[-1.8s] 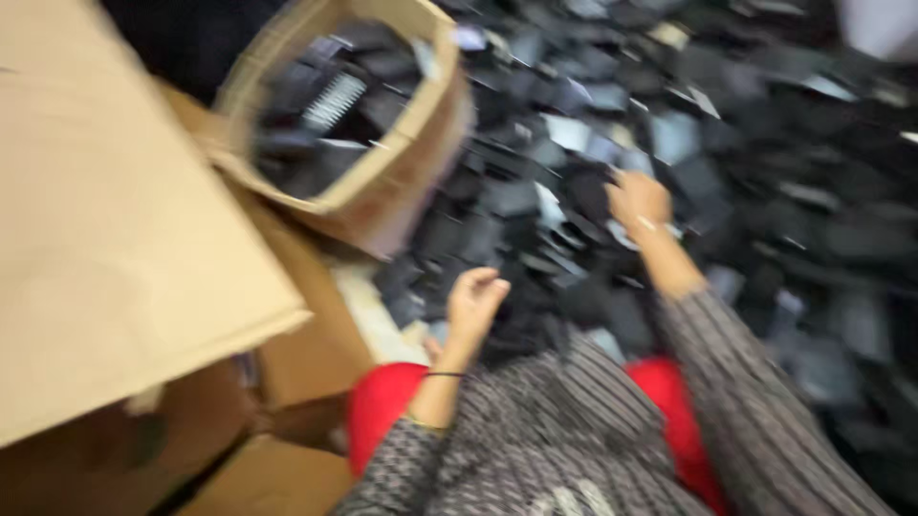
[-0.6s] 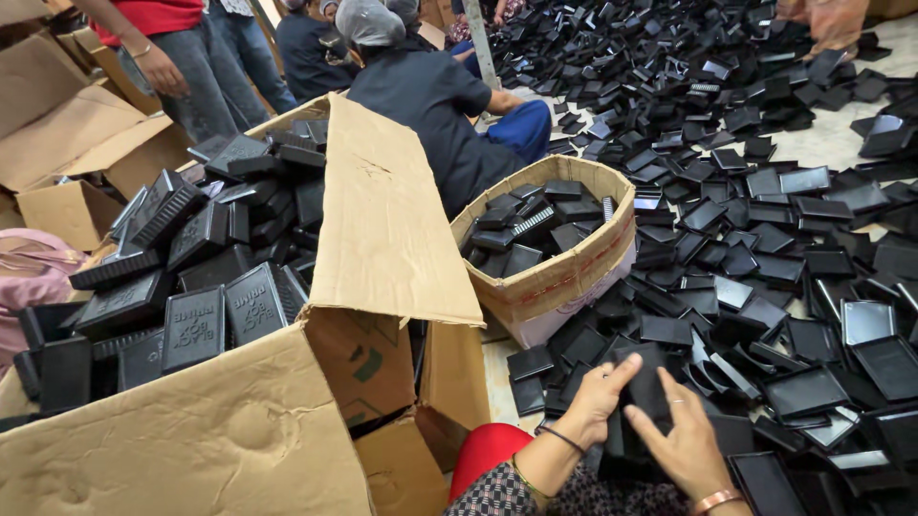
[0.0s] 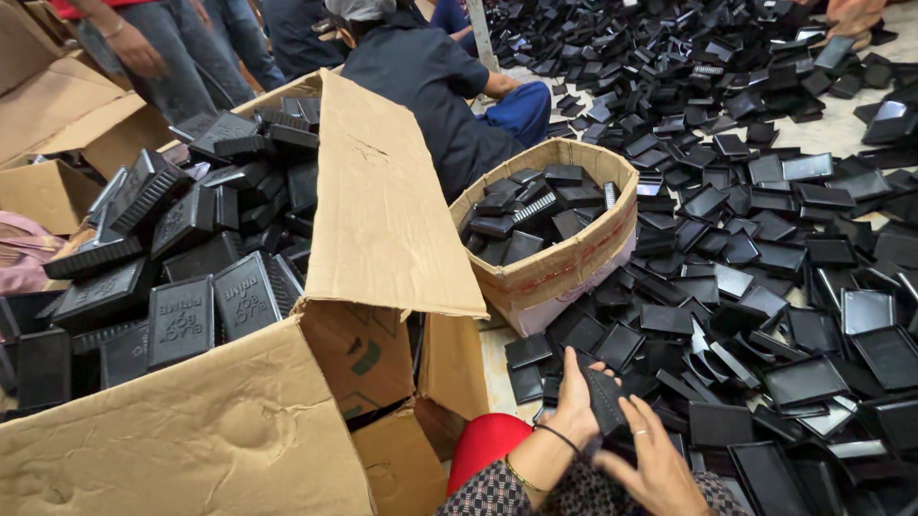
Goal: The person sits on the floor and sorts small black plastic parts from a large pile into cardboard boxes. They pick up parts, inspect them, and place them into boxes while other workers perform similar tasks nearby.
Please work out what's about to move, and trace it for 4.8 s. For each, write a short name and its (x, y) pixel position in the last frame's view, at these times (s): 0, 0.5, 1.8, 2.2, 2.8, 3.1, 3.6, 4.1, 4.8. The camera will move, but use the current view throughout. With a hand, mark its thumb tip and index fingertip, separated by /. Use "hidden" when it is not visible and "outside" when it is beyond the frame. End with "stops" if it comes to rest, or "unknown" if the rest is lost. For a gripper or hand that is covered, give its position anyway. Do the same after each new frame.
black plastic case base: (600, 404) (637, 413) hidden hidden hidden hidden hidden hidden hidden
ribbed black plastic case lid: (607, 400) (642, 404) hidden hidden hidden hidden hidden hidden hidden
ribbed black plastic case lid: hidden hidden hidden hidden (881, 439) (854, 388) (669, 393) (621, 418) (604, 418)
left hand: (570, 346)/(605, 364) (637, 382)/(621, 385) outside (750, 431)/(765, 413) outside/(675, 485) outside (602, 401)/(610, 382) (569, 372)/(624, 390) (565, 368)/(604, 383)
right hand: (609, 445)/(626, 400) (656, 417)/(660, 398) outside outside (881, 457)/(900, 416) (838, 414)/(861, 400) (685, 402)/(699, 396) (616, 440)/(632, 395) (593, 439)/(610, 405)

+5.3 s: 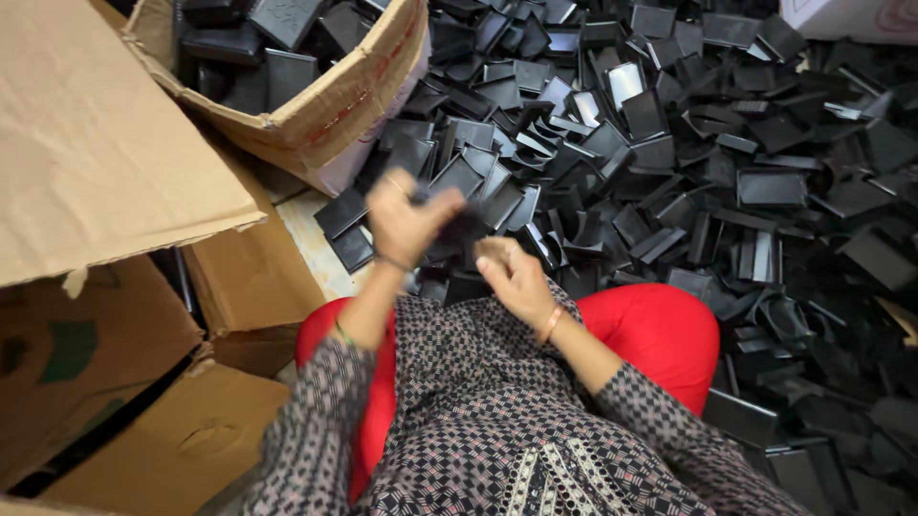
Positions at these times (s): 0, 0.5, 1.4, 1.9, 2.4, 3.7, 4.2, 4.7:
black plastic case base: hidden (446, 184) (462, 245) (424, 289) (483, 267) (444, 256) (464, 253) hidden
ribbed black plastic case lid: hidden hidden hidden (626, 208) (502, 241) (453, 252) (465, 245) hidden
left hand: (461, 198)/(418, 202) (428, 192)/(406, 174) (449, 211)/(448, 210) (412, 249)/(415, 248) (479, 203)/(492, 209) (403, 205)/(450, 206) (464, 222)/(442, 230) (474, 219)/(463, 199)
right hand: (482, 264)/(484, 239) (464, 168)/(478, 185) (613, 178)/(631, 146) (626, 207)/(645, 183) (497, 259)/(508, 222) (459, 290)/(462, 243) (477, 268)/(472, 258) (602, 236)/(606, 233)

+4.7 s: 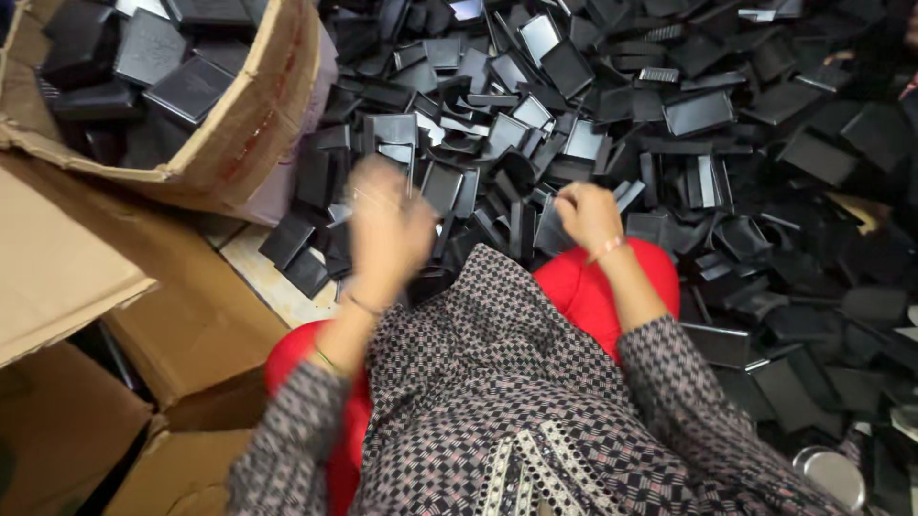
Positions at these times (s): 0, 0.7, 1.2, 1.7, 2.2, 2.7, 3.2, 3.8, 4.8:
black plastic case base: hidden (427, 244) (339, 275) (379, 249) (462, 265) (423, 265) (402, 246) (416, 252) hidden
ribbed black plastic case lid: hidden hidden (647, 45) (571, 76) (510, 179) (431, 240) (409, 238) (421, 245) hidden
left hand: (416, 215)/(399, 198) (395, 198)/(395, 191) (307, 239)/(329, 228) (359, 213)/(370, 212) (444, 211)/(466, 223) (405, 210)/(415, 199) (350, 196)/(385, 177) (354, 207)/(402, 201) (318, 128)/(280, 100)
right hand: (553, 199)/(557, 195) (430, 268)/(424, 240) (654, 69)/(661, 35) (586, 100)/(590, 72) (544, 186)/(527, 141) (455, 296)/(440, 231) (423, 272)/(420, 233) (425, 286)/(425, 237) (507, 191)/(509, 184)

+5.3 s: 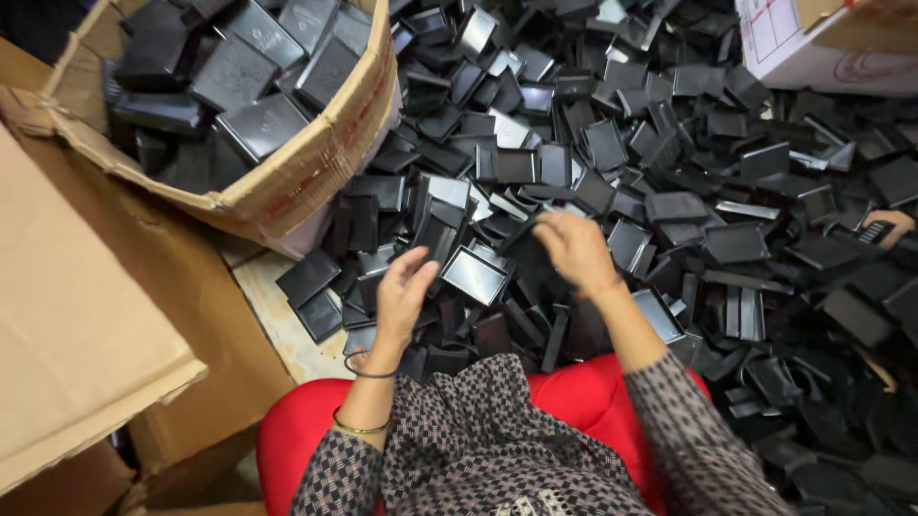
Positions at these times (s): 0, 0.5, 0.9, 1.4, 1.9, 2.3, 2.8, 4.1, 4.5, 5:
black plastic case base: (528, 247) (426, 308) (481, 354) (425, 331) (474, 333) hidden hidden hidden hidden hidden
ribbed black plastic case lid: hidden (486, 170) (483, 295) (432, 321) (477, 323) hidden hidden hidden hidden hidden
left hand: (434, 268)/(428, 250) (418, 276)/(407, 273) (472, 287)/(489, 288) (360, 269)/(407, 257) (475, 302)/(448, 303) (297, 50)/outside outside (502, 11)/(517, 86) (494, 249)/(513, 273) (356, 270)/(375, 277)
right hand: (535, 227)/(535, 220) (493, 178)/(494, 149) (498, 327)/(515, 290) (435, 366)/(439, 320) (490, 346)/(486, 316) (560, 321)/(564, 297) outside (587, 3)/(555, 54) (630, 242)/(596, 249) (588, 276)/(590, 272)

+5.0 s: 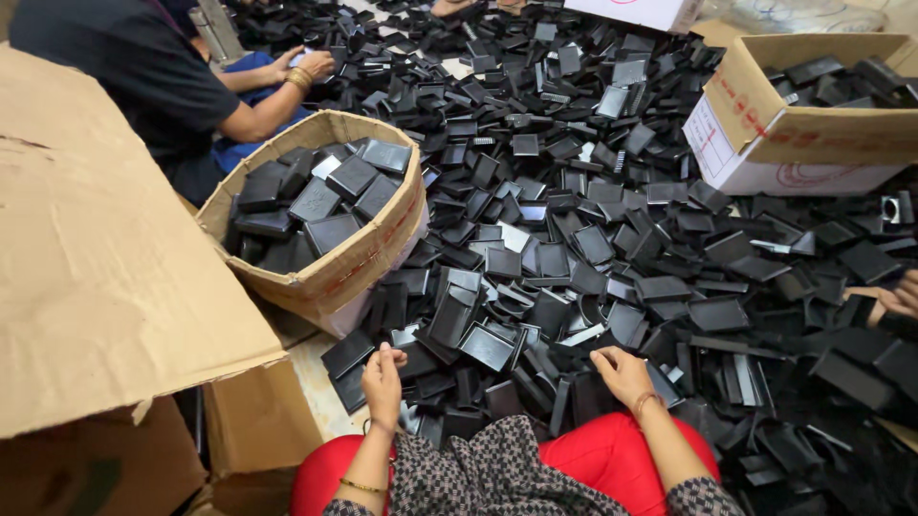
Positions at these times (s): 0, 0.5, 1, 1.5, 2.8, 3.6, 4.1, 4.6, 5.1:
black plastic case base: hidden hidden hidden hidden (645, 357) (521, 379) (416, 351) (402, 348) (420, 370)
left hand: (385, 345)/(401, 355) (393, 340)/(411, 352) (369, 347)/(386, 364) (357, 347)/(373, 361) (558, 295)/(565, 308) (503, 336)/(515, 333) (397, 317)/(399, 317) (374, 313)/(386, 315) (399, 324)/(407, 331)
right hand: (592, 352)/(596, 350) (595, 355)/(599, 353) (720, 424)/(720, 420) outside (625, 362)/(621, 359) (572, 406)/(565, 400) (593, 388)/(593, 380) (604, 359)/(604, 363) (602, 359)/(600, 359)

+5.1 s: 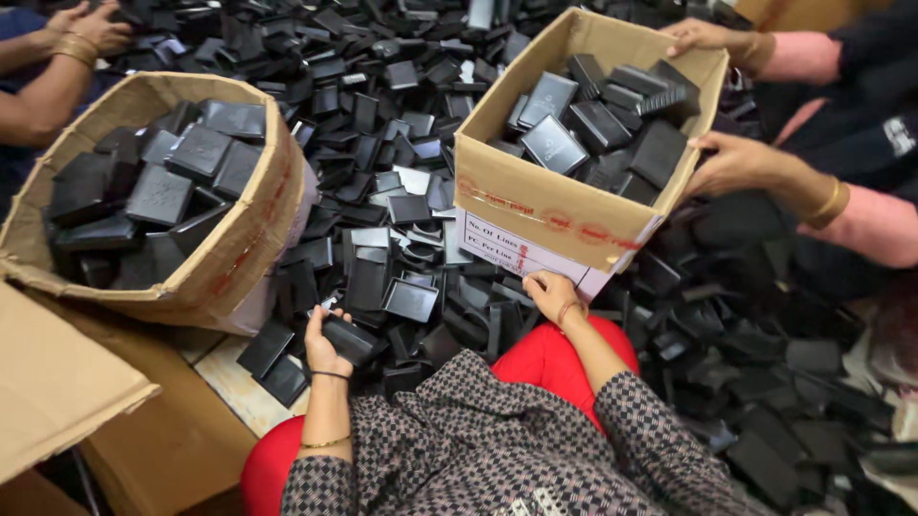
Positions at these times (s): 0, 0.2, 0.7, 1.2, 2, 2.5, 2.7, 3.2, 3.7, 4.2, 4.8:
black plastic case base: (351, 341) (350, 353) (335, 367) (345, 363) (348, 361) (346, 353) (345, 351) (339, 336) (408, 344) (431, 352) (347, 343)
left hand: (314, 303)/(326, 307) (320, 312)/(327, 315) (303, 323)/(311, 328) (316, 317)/(324, 319) (335, 316)/(335, 318) (340, 317)/(336, 319) (339, 318)/(335, 319) (314, 302)/(315, 301) (403, 305)/(406, 303) (428, 309)/(434, 312) (317, 314)/(327, 307)
right hand: (523, 278)/(523, 278) (522, 267)/(524, 280) (520, 274)/(523, 268) (517, 282)/(520, 278) (518, 286)/(520, 280) (519, 288)/(521, 283) (519, 288)/(521, 283) (519, 284)/(520, 277) (534, 209)/(557, 180) (538, 219)/(566, 190) (536, 215)/(564, 192)

